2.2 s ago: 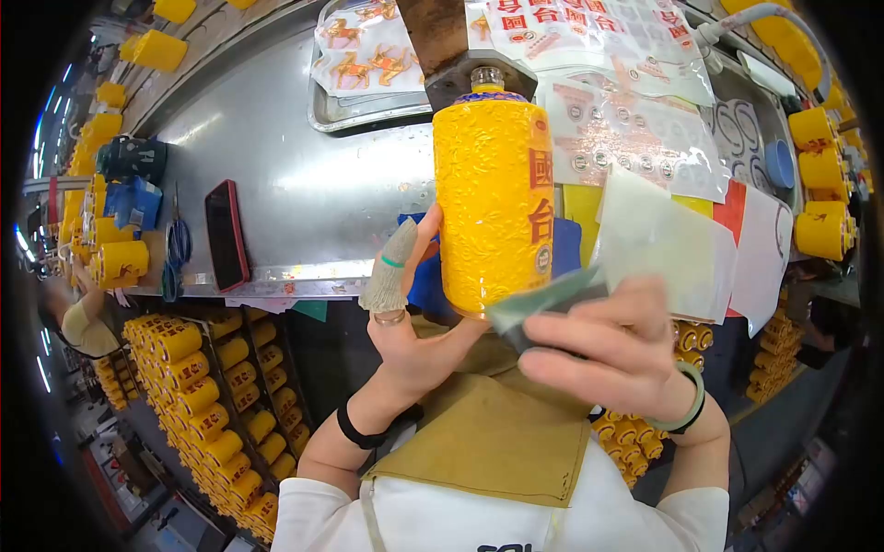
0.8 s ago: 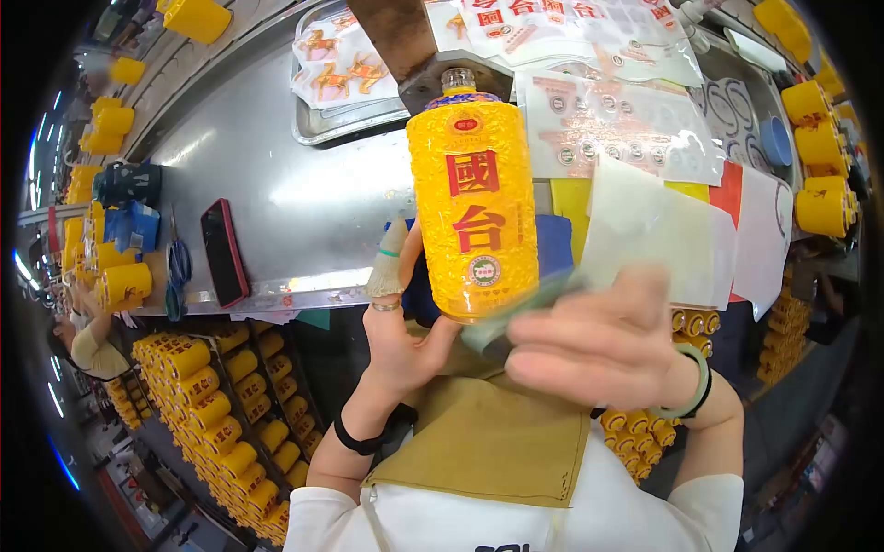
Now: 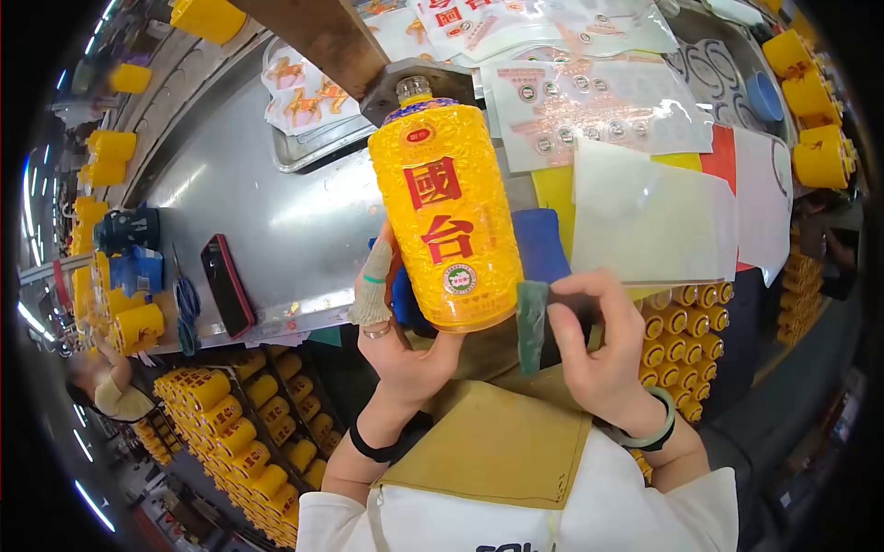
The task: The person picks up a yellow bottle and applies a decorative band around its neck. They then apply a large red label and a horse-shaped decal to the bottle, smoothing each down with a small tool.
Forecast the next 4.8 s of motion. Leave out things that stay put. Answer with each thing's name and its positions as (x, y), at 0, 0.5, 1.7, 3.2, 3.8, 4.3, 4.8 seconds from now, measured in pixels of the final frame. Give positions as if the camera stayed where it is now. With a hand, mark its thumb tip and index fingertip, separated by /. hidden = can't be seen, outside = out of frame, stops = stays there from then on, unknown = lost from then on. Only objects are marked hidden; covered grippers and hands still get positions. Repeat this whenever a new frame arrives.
green and black scraper: (550, 326) (565, 319) (466, 145) (579, 47) (577, 128) (449, 62) (372, 38)
horse-shaped decal: hidden hidden hidden hidden hidden (374, 85) (364, 66)
left hand: (467, 302)/(387, 237) (473, 295)/(388, 232) (452, 305)/(390, 243) (483, 319)/(436, 298) (498, 311)/(397, 220) (492, 305)/(399, 219) (484, 304)/(398, 218)
right hand: (554, 309)/(560, 289) (569, 303)/(573, 287) (496, 161)/(465, 123) (589, 47)/(596, 8) (556, 129)/(534, 96) (399, 59)/(392, 51) (371, 58)/(376, 43)

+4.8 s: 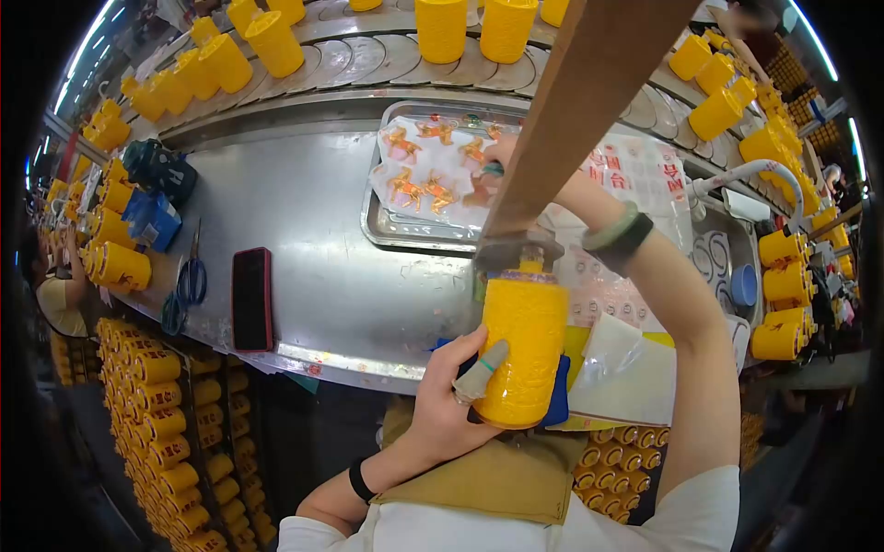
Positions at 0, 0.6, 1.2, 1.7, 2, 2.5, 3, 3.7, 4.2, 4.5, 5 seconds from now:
green and black scraper: (493, 168) (604, 357) (586, 347) stops
horse-shaped decal: (479, 190) (533, 329) (532, 342) stops
left hand: (518, 411)/(501, 343) (527, 420)/(491, 329) (514, 347)/(494, 284) (511, 346)/(491, 296) (517, 355)/(492, 296) (513, 359)/(487, 294) (522, 375)/(490, 295) stops
right hand: (486, 186)/(493, 173) (566, 345)/(578, 346) (555, 338)/(565, 323) (550, 341)/(561, 317) (551, 338)/(562, 315) (558, 337)/(564, 315) (549, 340)/(563, 324) stops

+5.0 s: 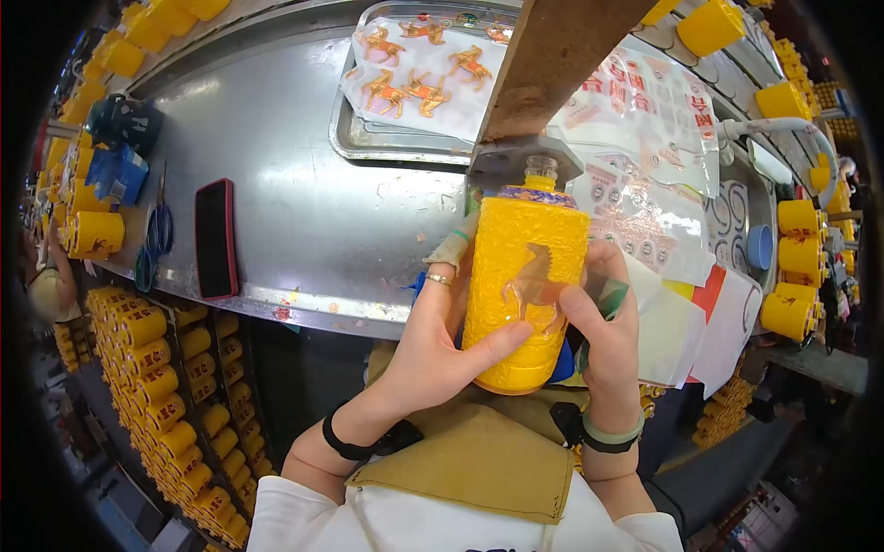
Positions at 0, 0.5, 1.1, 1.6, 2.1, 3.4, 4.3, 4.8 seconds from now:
green and black scraper: (612, 297) (613, 297) (612, 297) (633, 246) (564, 220) (615, 263) (596, 286) (601, 283)
left hand: (526, 329)/(487, 219) (498, 300)/(477, 217) (528, 318)/(488, 216) (529, 320)/(491, 214) (528, 322)/(488, 217) (532, 376)/(506, 271) (534, 367)/(497, 267) (534, 368)/(496, 266)
right hand: (556, 287)/(582, 262) (569, 284)/(581, 258) (563, 289)/(580, 259) (632, 247)/(647, 196) (580, 234)/(567, 177) (572, 272)/(593, 218) (563, 285)/(585, 231) (563, 283)/(585, 227)

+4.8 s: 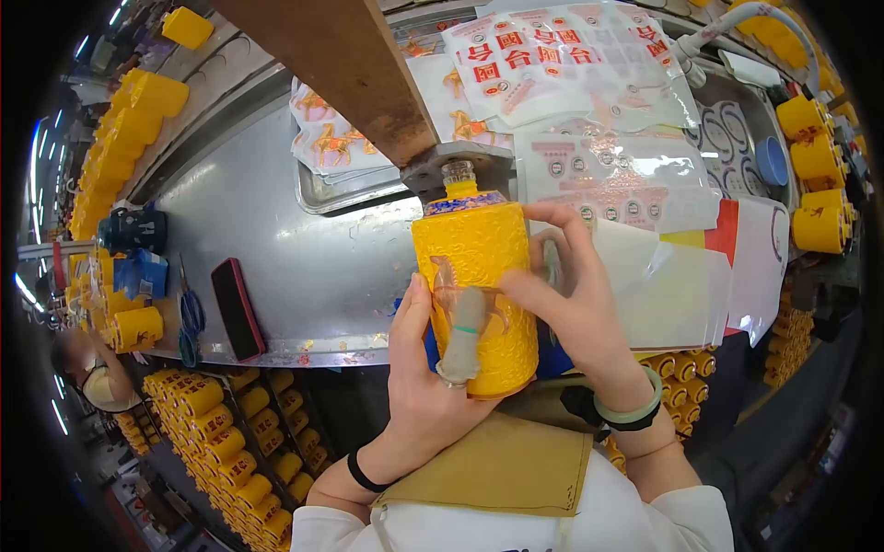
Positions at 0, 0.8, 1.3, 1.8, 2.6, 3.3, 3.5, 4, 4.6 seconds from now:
green and black scraper: (551, 269) (547, 281) (510, 263) (447, 320) (492, 428) (539, 310) (548, 288) (465, 214) (532, 374)
horse-shaped decal: (470, 297) (472, 297) (496, 289) (484, 291) (468, 294) (468, 294) (471, 291) (493, 286) (466, 288)
left hand: (521, 366)/(424, 284) (516, 356)/(438, 278) (507, 369)/(418, 289) (517, 373)/(413, 282) (501, 375)/(429, 282) (501, 360)/(444, 289) (499, 359)/(426, 286) (501, 368)/(420, 297) (503, 361)/(452, 291)
right hand: (501, 281)/(522, 215) (561, 255)/(551, 204) (541, 254)/(502, 225) (484, 340)/(449, 320) (513, 418)/(510, 426) (547, 299)/(556, 262) (556, 270)/(560, 241) (508, 250)/(477, 228) (550, 382)/(538, 365)

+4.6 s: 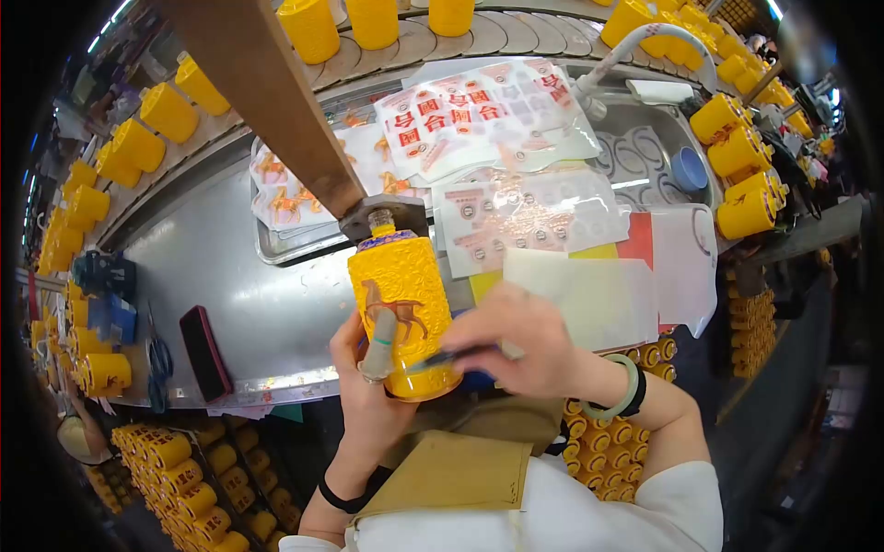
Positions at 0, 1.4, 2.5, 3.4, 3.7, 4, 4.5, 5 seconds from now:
green and black scraper: (445, 359) (666, 281) (566, 305) (477, 346) stops
small red text decal: hidden hidden (524, 289) (419, 351) stops
left hand: (437, 373)/(382, 311) (442, 373)/(363, 305) (430, 375)/(368, 315) (406, 367)/(361, 301) (403, 366)/(360, 303) (394, 364)/(357, 300) unknown
right hand: (463, 367)/(447, 349) (659, 274)/(659, 267) (542, 295)/(541, 287) (431, 357)/(451, 339) stops

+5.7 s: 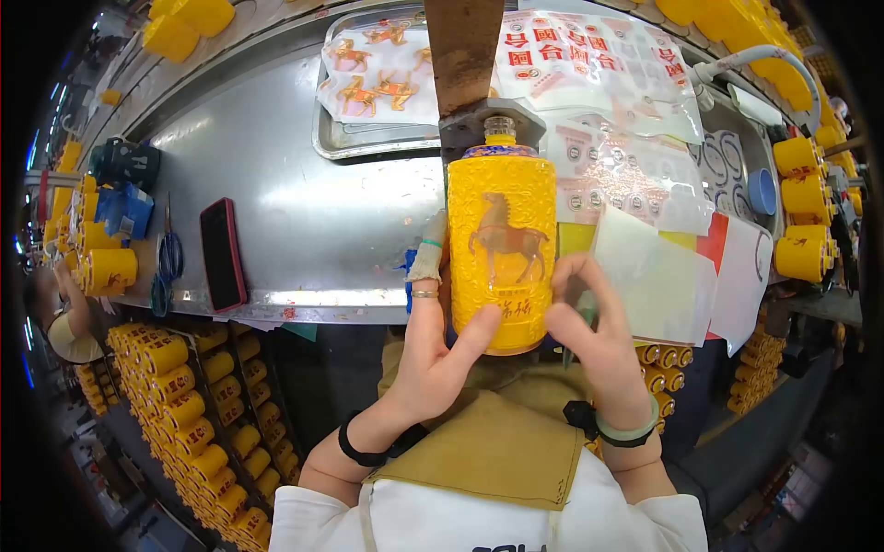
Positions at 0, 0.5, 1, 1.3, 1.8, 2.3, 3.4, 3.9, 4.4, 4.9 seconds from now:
green and black scraper: (581, 320) (519, 293) (549, 269) (542, 327) (579, 306) (573, 320) (563, 332) (585, 261) (591, 267) (569, 256)
horse-shaped decal: (508, 239) (504, 235) (506, 236) (506, 237) (502, 240) (502, 239) (515, 238) (492, 241) (489, 244) (485, 244)
small red text decal: (514, 305) (511, 305) (508, 304) (510, 305) (511, 305) hidden (518, 305) (496, 308) stops
left hand: (485, 311)/(447, 219) (512, 314)/(448, 223) (527, 353)/(443, 241) (514, 346)/(440, 252) (506, 339)/(474, 277) (498, 328)/(497, 292) (483, 326)/(470, 292) (476, 330)/(450, 282) (518, 332)/(536, 255) (510, 322)/(459, 239)
right hand: (540, 309)/(553, 281) (556, 282)/(533, 252) (559, 329)/(539, 305) (541, 386)/(518, 382) (588, 291)/(586, 271) (578, 305)/(587, 283) (567, 314)/(574, 298) (593, 237)/(595, 222) (599, 244)/(600, 228) (574, 259)/(568, 205)

